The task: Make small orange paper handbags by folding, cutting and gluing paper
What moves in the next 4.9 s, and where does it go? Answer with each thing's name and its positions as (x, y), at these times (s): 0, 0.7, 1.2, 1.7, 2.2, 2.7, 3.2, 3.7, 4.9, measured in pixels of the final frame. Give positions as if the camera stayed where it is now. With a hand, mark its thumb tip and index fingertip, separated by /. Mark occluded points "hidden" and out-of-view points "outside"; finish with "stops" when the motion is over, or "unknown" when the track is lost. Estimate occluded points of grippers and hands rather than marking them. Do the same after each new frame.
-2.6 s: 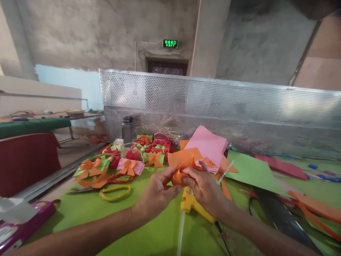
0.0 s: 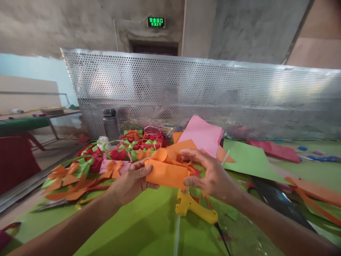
folded orange paper handbag: (167, 171) (163, 190) (166, 204) (168, 210) (168, 199) (174, 190) (173, 195) (177, 202) (172, 178)
left hand: (154, 168)/(156, 164) (158, 171)/(164, 171) unknown
right hand: (182, 181)/(181, 153) (185, 191)/(170, 172) (182, 207)/(172, 199) (181, 222)/(192, 229) (179, 209)/(180, 217) (184, 197)/(190, 203) (184, 202)/(187, 209) (187, 203)/(185, 208) (176, 181)/(184, 194)

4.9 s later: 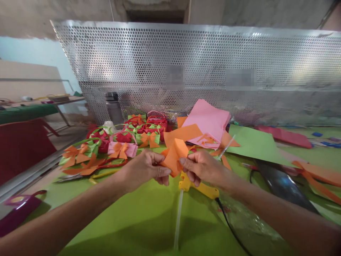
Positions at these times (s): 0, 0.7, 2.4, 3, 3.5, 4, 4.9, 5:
folded orange paper handbag: (175, 157) (172, 156) (169, 154) (166, 152) (160, 159) (161, 171) (175, 175) (175, 177)
left hand: (174, 173)/(170, 177) (176, 177)/(167, 182) (176, 180)/(170, 191) (174, 180)/(170, 186) (183, 196)/(184, 173) (193, 211)/(184, 167) (175, 165)/(176, 156) (174, 165)/(178, 165)
right hand: (178, 160)/(186, 172) (177, 166)/(189, 182) (191, 184)/(180, 180) (175, 174)/(178, 178) (174, 174)/(175, 174) (183, 169)/(172, 164) (184, 162)/(174, 159) (184, 163)/(175, 162)

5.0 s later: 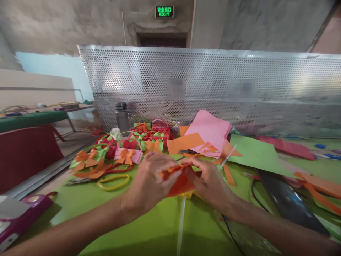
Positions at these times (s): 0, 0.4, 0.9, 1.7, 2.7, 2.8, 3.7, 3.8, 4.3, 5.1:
folded orange paper handbag: (180, 181) (182, 176) (180, 162) (177, 174) (174, 171) (178, 185) (174, 186) (174, 186) (175, 189) (173, 191)
left hand: (178, 170)/(182, 170) (180, 173)/(181, 175) (167, 157)/(174, 158) (168, 160)/(177, 163) (178, 172)/(177, 175) (174, 169)/(177, 175) (180, 177)/(182, 173) (181, 179)/(182, 175) (176, 177)/(177, 182) (178, 180)/(183, 177)
right hand: (187, 169)/(179, 167) (190, 171)/(181, 170) (197, 152)/(190, 148) (191, 163)/(185, 166) (187, 174)/(186, 182) (187, 169)/(184, 175) (191, 176)/(181, 178) (191, 176)/(182, 179) (190, 178)/(182, 178) (183, 178)/(179, 182)

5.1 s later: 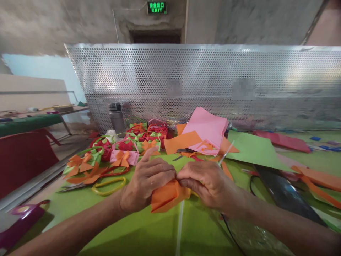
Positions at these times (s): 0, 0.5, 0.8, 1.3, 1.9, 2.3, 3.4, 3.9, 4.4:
folded orange paper handbag: (168, 195) (174, 189) (175, 191) (176, 194) (175, 189) (174, 190) (183, 195) (184, 188) (184, 191)
left hand: (174, 183)/(179, 179) (171, 174)/(175, 178) (172, 177)/(174, 183) (176, 180)/(173, 189) (168, 172)/(169, 181) (169, 172)/(167, 184) (178, 179)/(176, 188) (176, 184)/(176, 190) (180, 183)/(176, 189)
right hand: (179, 181)/(175, 184) (181, 179)/(185, 184) (195, 183)/(188, 189) (196, 186)/(190, 191) (194, 183)/(189, 185) (173, 193)/(176, 177) (189, 173)/(184, 180) (191, 173)/(188, 179) (188, 177)/(187, 184)

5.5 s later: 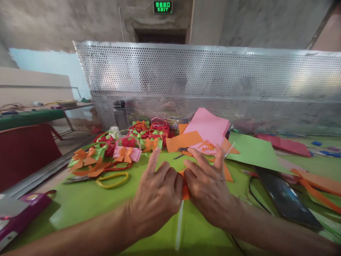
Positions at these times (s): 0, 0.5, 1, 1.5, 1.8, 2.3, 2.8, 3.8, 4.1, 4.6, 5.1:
folded orange paper handbag: (184, 185) (181, 175) (183, 175) (177, 173) (174, 171) (173, 173) (168, 179) (163, 175) (163, 176) (163, 178) (167, 172)
left hand: (180, 180)/(176, 184) (181, 181)/(177, 184) (180, 181)/(176, 184) (151, 167)/(168, 149) (161, 184)/(168, 168) (157, 183)/(157, 159) (159, 180)/(158, 171) (160, 177)/(161, 171) (161, 178)/(162, 175) (162, 179)/(165, 172) (161, 184)/(160, 173)
right hand: (192, 173)/(189, 179) (196, 168)/(192, 175) (198, 165)/(193, 172) unknown

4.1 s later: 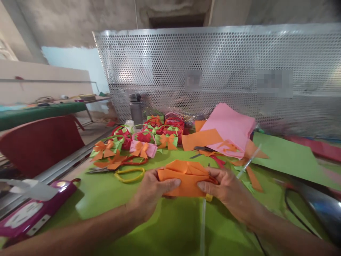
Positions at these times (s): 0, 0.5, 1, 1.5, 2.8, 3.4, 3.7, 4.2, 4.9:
folded orange paper handbag: (185, 178) (186, 180) (189, 174) (194, 179) (189, 176) (192, 183) (190, 181) (190, 180) (198, 183)
left hand: (183, 181)/(182, 176) (185, 182)/(187, 174) (183, 188)/(180, 173) (177, 191)/(177, 168) (178, 174)/(179, 177) (181, 175)/(187, 198) (183, 181)/(186, 196) (180, 171)/(181, 185) (173, 168)/(182, 205)
right hand: (196, 187)/(190, 179) (196, 187)/(190, 177) (199, 181)/(196, 172) (199, 184)/(197, 174) (209, 180)/(194, 167) (209, 183)/(194, 164) (209, 180)/(200, 180) (202, 176)/(203, 171) (201, 174)/(203, 172)

